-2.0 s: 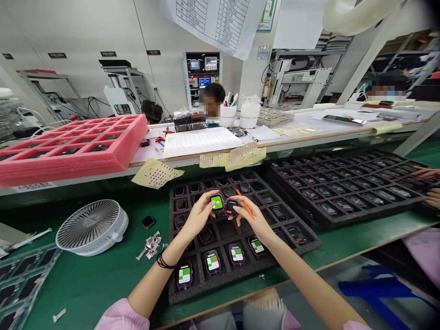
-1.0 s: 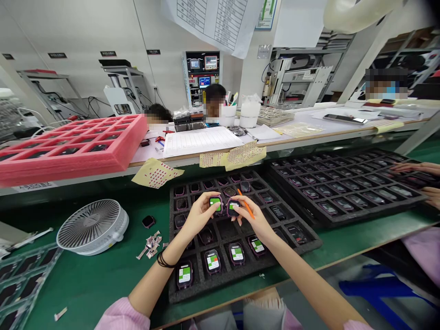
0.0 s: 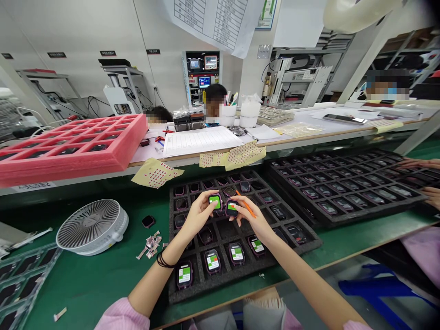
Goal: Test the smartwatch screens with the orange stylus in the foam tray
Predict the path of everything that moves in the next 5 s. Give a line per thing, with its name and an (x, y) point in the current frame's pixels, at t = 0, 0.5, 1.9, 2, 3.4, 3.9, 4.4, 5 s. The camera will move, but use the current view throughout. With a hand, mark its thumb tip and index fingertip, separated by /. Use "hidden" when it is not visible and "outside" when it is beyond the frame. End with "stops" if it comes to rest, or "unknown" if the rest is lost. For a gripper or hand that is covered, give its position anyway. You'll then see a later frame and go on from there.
left hand: (219, 201)/(219, 193) (217, 200)/(219, 192) (216, 199)/(220, 192) (215, 198)/(220, 192) (224, 207)/(224, 199) (223, 207)/(223, 198) (224, 209)/(222, 196) (218, 201)/(222, 195)

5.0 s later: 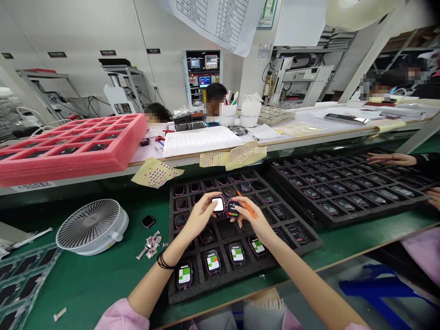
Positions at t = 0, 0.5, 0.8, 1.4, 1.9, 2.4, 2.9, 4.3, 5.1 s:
left hand: (218, 201)/(222, 195) (222, 207)/(220, 194) (222, 207)/(221, 194) (221, 204)/(223, 199) (224, 209)/(222, 198) (221, 204)/(224, 201) (219, 202)/(222, 197) (220, 203)/(221, 195) (217, 200)/(224, 199)

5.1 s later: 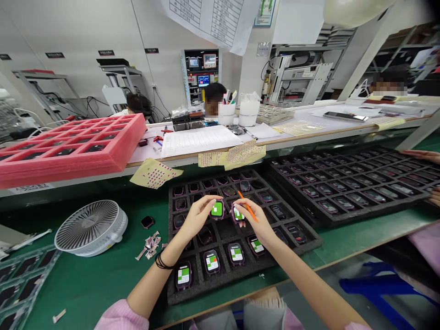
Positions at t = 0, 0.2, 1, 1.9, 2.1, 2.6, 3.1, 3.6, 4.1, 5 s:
purple smartwatch: (217, 209) (217, 207) (217, 207) (219, 208) (218, 205) (219, 205) (217, 206) (217, 206) (216, 202) (228, 217)
left hand: (216, 200)/(222, 199) (217, 200)/(221, 198) (221, 206)/(222, 198) (224, 209)/(224, 200) (224, 210)/(222, 196) (221, 204)/(223, 195) (218, 202)/(221, 196) (218, 202)/(221, 197) (223, 208)/(220, 194) (231, 226)/(235, 207)

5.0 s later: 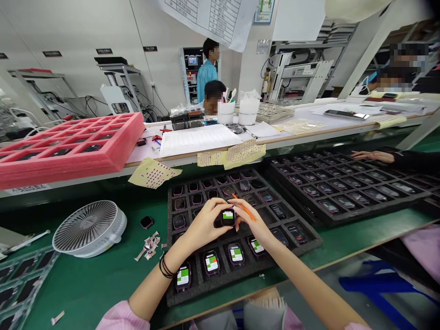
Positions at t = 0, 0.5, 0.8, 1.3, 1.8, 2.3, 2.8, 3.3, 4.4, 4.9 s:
orange stylus: (245, 208) (238, 211) (240, 214) (247, 222) (249, 222) (249, 223) (246, 211) (276, 210) (296, 232) (300, 235)
purple smartwatch: (228, 217) (223, 218) (222, 219) (226, 225) (227, 227) (228, 228) (223, 220) (230, 217) (238, 227) (240, 229)
purple smartwatch: (234, 216) (231, 216) (229, 216) (234, 221) (235, 225) (236, 225) (230, 218) (240, 215) (250, 225) (252, 227)
left hand: (231, 226)/(234, 207) (221, 222)/(229, 209) (227, 225)/(230, 207) (233, 232)/(237, 211) (234, 237)/(240, 218) (235, 235)/(241, 218) (229, 226)/(233, 209) (241, 226)/(238, 209) (250, 236)/(249, 216) (251, 238)/(251, 216)
right hand: (235, 208)/(229, 203) (227, 217)/(222, 200) (230, 221)/(222, 202) (232, 227)/(221, 212) (234, 235)/(224, 219) (233, 236)/(227, 221) (234, 214)/(227, 202) (275, 200)/(253, 201) (291, 214)/(269, 232) (293, 219)/(270, 235)

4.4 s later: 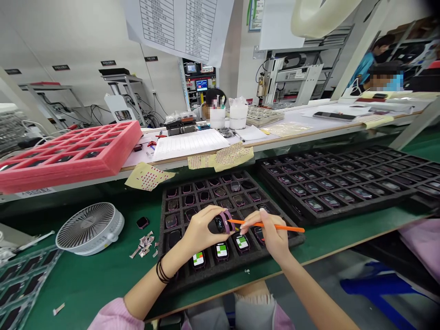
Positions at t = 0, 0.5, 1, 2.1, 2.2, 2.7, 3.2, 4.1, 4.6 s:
orange stylus: (265, 225) (267, 228) (268, 231) (270, 226) (272, 226) (278, 208) (268, 203) (247, 203) (248, 207)
purple smartwatch: (220, 224) (221, 225) (222, 225) (210, 224) (210, 225) (232, 219) stops
purple smartwatch: (228, 221) (229, 223) (229, 223) (215, 225) (215, 226) (213, 226) (211, 226) (211, 226) hidden
purple smartwatch: (172, 271) (172, 271) (172, 271) (172, 271) (172, 271) (171, 270) (170, 269) (212, 212) (212, 219)
dark smartwatch: (264, 210) (264, 210) (264, 210) (264, 210) (264, 210) (264, 210) (264, 209) (238, 205) (238, 207)
left hand: (230, 232)/(229, 213) (231, 233)/(231, 213) (232, 234)/(231, 215) (214, 233)/(214, 216) (215, 235)/(214, 219) (238, 229)/(231, 210) (162, 280)/(172, 262) (216, 223)/(212, 206) (214, 218)/(213, 211)
right hand: (262, 210)/(243, 227) (262, 214)/(242, 229) (261, 216)/(241, 233) (266, 214)/(247, 222) (270, 215)/(250, 221) (273, 202)/(266, 200) (264, 199)/(258, 202) (236, 212)/(234, 199) (237, 212)/(235, 201)

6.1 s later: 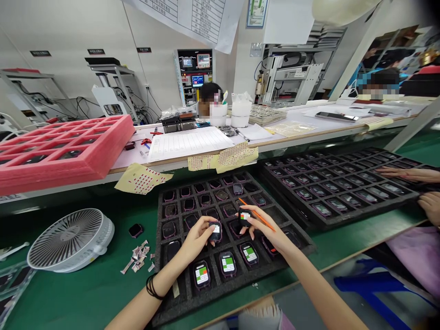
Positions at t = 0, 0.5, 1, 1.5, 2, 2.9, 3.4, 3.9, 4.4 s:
left hand: (217, 224)/(217, 223) (219, 228)/(218, 224) (220, 231)/(216, 220) (221, 235)/(216, 218) (221, 235)/(215, 218) (222, 234)/(216, 218) (221, 233)/(215, 218) (219, 232)/(215, 218) (217, 227)/(212, 217)
right hand: (249, 217)/(241, 209) (248, 218)/(241, 210) (246, 222)/(242, 212) (245, 228)/(242, 209) (244, 226)/(241, 208) (243, 228)/(240, 209) (246, 221)/(239, 209) (246, 220)/(241, 209) (249, 215)/(245, 206)

